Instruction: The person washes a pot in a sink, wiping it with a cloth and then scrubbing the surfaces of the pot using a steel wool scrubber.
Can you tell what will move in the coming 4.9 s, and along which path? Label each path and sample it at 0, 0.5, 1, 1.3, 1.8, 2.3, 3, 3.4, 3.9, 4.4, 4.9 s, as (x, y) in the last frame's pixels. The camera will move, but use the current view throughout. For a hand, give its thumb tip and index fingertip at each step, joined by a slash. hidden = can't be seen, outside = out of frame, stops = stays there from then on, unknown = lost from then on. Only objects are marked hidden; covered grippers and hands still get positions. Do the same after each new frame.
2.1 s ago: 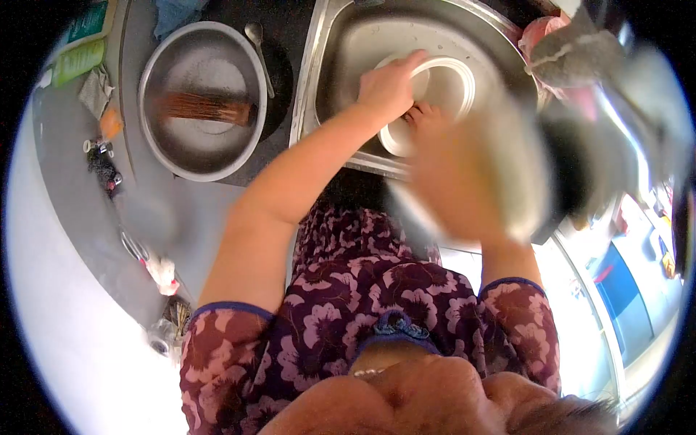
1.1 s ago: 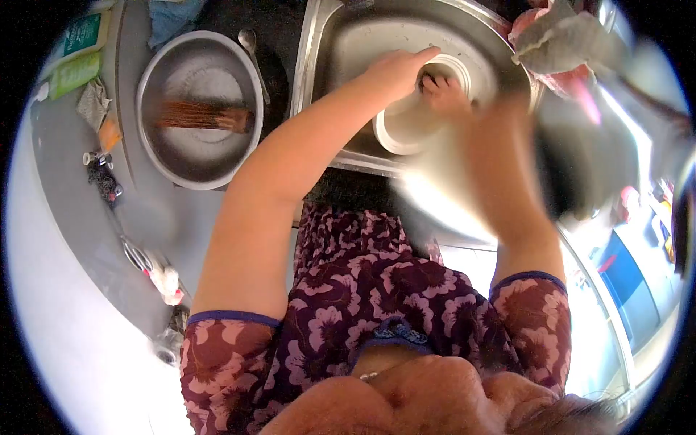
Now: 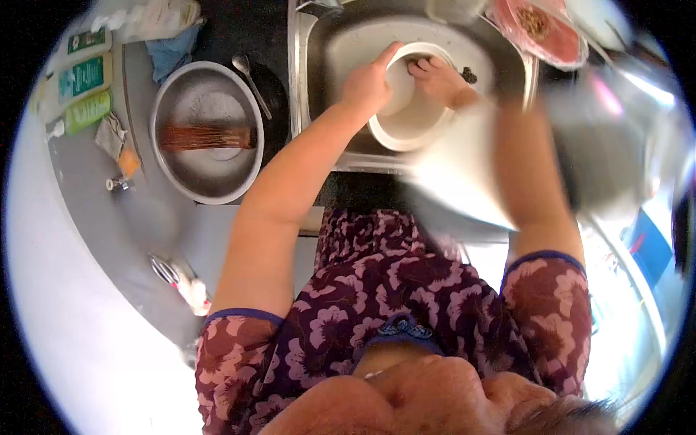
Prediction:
white pot: (412, 96) (422, 100) (429, 103) (426, 101) (421, 95) (415, 98) (416, 95) (415, 96) (415, 99) (414, 99) (426, 101)
steel wool scrubber: (415, 67) (417, 65) (428, 70) (398, 107) (411, 55) (392, 58) (374, 88) (381, 100) (395, 68) (368, 103) (410, 94)
left hand: (378, 83)/(398, 49) (391, 82)/(414, 52) (402, 80)/(431, 54) (392, 103)/(390, 73) (385, 83)/(407, 45) (374, 84)/(396, 46) (374, 82)/(391, 45) (375, 83)/(394, 47) (375, 87)/(389, 51) (373, 89)/(384, 51) (392, 85)/(403, 50)
right hand: (419, 98)/(418, 91) (422, 98)/(416, 85) (427, 99)/(421, 89) (394, 113)/(392, 107) (419, 83)/(413, 74) (408, 86)/(399, 74) (378, 104)/(374, 94) (387, 103)/(385, 92) (391, 80)/(392, 70) (376, 104)/(374, 98) (415, 104)/(412, 95)

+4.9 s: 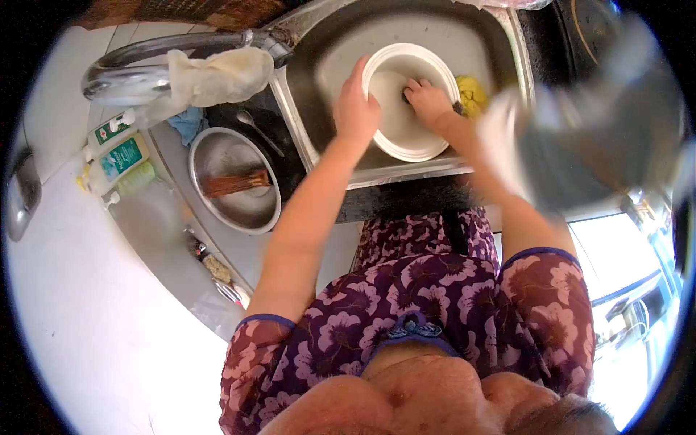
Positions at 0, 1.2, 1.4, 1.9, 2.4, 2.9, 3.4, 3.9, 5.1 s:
white pot: (409, 102) (396, 101) (394, 105) (395, 103) (393, 124) (393, 124) (393, 124) (393, 124) (397, 97)
steel wool scrubber: (408, 95) (385, 66) (388, 79) (387, 94) (371, 122) (155, 140) (143, 123) (143, 123) (502, 129)
left hand: (367, 99)/(361, 62) (353, 92)/(348, 64) (347, 87)/(340, 74) (341, 90)/(338, 83) (318, 106)/(311, 93) (124, 150)/(103, 140) (125, 139)/(111, 123) (124, 141)/(109, 126) (453, 124)/(438, 94)
right hand: (415, 103)/(410, 94) (406, 88)/(393, 81) (390, 90)/(389, 80) (382, 84)/(380, 79) (358, 98)/(349, 106) (137, 135)/(141, 132) (129, 120)/(130, 115) (130, 121)/(130, 115) (511, 122)/(498, 97)

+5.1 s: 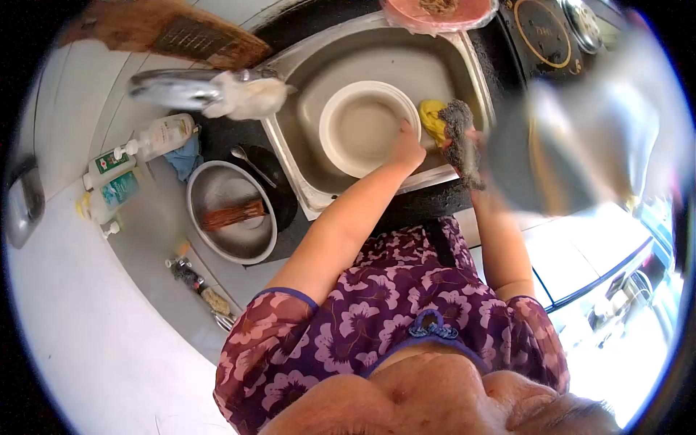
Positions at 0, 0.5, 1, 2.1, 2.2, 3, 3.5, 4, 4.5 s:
steel wool scrubber: (460, 138) (393, 112) (353, 138) (348, 114) (337, 142) (364, 105) (353, 111) (371, 112) (349, 135)
left hand: (420, 145)/(404, 120) (374, 147)/(376, 117) (360, 166)/(356, 138) (356, 169)/(353, 143) (354, 169)/(351, 143) (348, 160)/(346, 137) (354, 162)/(351, 133) (346, 165)/(344, 143) (350, 167)/(352, 145)
right hand: (467, 130)/(454, 112) (391, 119)/(386, 102) (364, 145)/(348, 136) (334, 108)/(333, 105) (347, 145)/(340, 141) (340, 88)/(343, 84) (339, 103)/(339, 101) (354, 96)/(356, 95) (348, 131)/(345, 125)

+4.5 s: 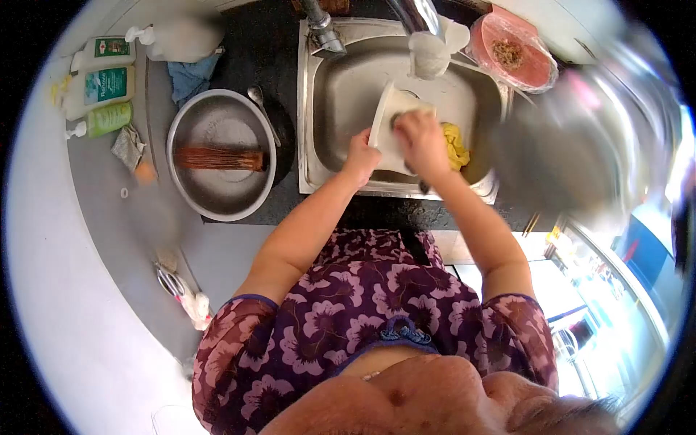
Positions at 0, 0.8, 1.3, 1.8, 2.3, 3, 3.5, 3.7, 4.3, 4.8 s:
white pot: (396, 125) (390, 133) (393, 119) (399, 118) (389, 142) (387, 127) (387, 128) (387, 133) (385, 130) (400, 122)
steel wool scrubber: (400, 126) (399, 137) (375, 136) (381, 138) (386, 137) (413, 127) (418, 127) (403, 129) (397, 140) (408, 171)
left hand: (380, 155)/(389, 135) (380, 154)/(384, 133) (375, 151)/(379, 132) (379, 151)/(384, 134) (366, 123)/(370, 113) (382, 130)/(380, 117) (384, 128)/(382, 110) (384, 138)/(382, 115) (372, 145)/(376, 120) (377, 155)/(383, 120)
right hand: (401, 122)/(400, 115) (386, 113)/(384, 107) (378, 132)/(375, 127) (384, 143)/(376, 133) (371, 111)/(368, 104) (408, 112)/(409, 108) (407, 112)/(409, 107) (393, 111)/(393, 105) (379, 109)/(379, 103) (397, 125)/(396, 119)

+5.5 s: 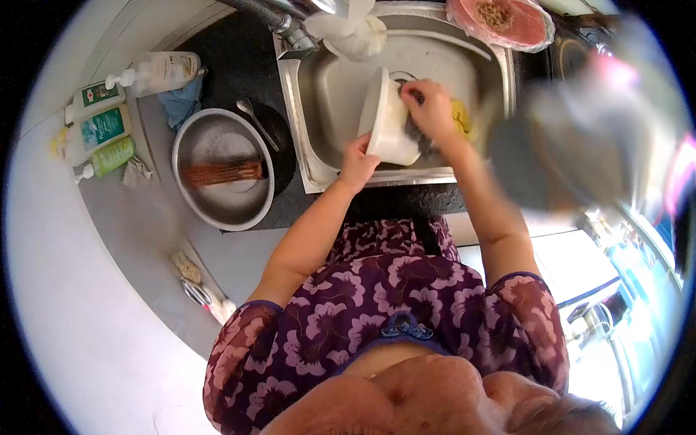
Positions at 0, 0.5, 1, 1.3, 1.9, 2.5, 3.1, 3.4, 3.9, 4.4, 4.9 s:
white pot: (391, 121) (389, 110) (376, 111) (348, 109) (347, 114) (353, 114) (366, 118) (373, 119) (372, 125) (375, 113) (374, 109)
steel wool scrubber: (415, 117) (388, 160) (340, 114) (356, 92) (374, 119) (372, 121) (399, 117) (415, 103) (374, 118) (371, 100) (361, 103)
left hand: (379, 157)/(386, 135) (371, 156)/(379, 140) (345, 133)/(347, 106) (338, 112)/(340, 100) (316, 101)/(316, 93) (324, 102)/(327, 95) (350, 96)/(347, 87) (358, 100)/(355, 90) (360, 102)/(358, 92) (358, 99)/(360, 93) (347, 100)/(352, 97)
right hand: (405, 102)/(405, 96) (384, 131)/(381, 123) (336, 121)/(335, 110) (359, 101)/(358, 95) (363, 112)/(363, 107) (370, 114)/(370, 105) (381, 100)/(384, 95) (390, 81)/(393, 77) (372, 106)/(371, 100) (373, 113)/(372, 97) (370, 110)/(366, 101)

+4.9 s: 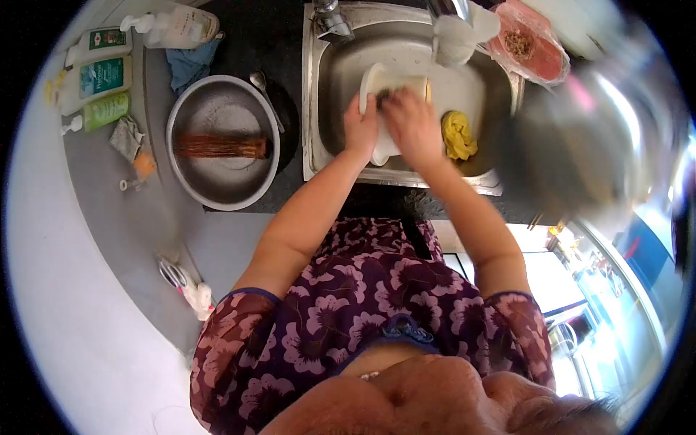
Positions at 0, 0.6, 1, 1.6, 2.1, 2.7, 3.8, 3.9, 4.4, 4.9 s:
white pot: (393, 109) (396, 116) (404, 104) (426, 116) (412, 110) (379, 95) (396, 115) (399, 113) (387, 110) (381, 110)
steel wool scrubber: (384, 100) (398, 84) (404, 113) (444, 101) (407, 117) (395, 107) (427, 123) (424, 143) (417, 114) (416, 114)
left hand: (370, 95)/(372, 93) (382, 99)/(386, 99) (377, 105)/(381, 104) (418, 121)/(414, 114) (394, 154)/(395, 141) (383, 124)/(385, 99) (380, 149)/(389, 130) (380, 149)/(389, 130) (372, 145)/(380, 127) (368, 145)/(375, 124)
right hand: (392, 109)/(390, 99) (405, 95)/(402, 87) (404, 133)/(401, 116) (443, 101)/(445, 91) (412, 122)/(413, 113) (401, 119)/(397, 108) (419, 111)/(420, 105) (420, 120)/(421, 115) (410, 93)/(413, 91) (404, 90)/(407, 87)

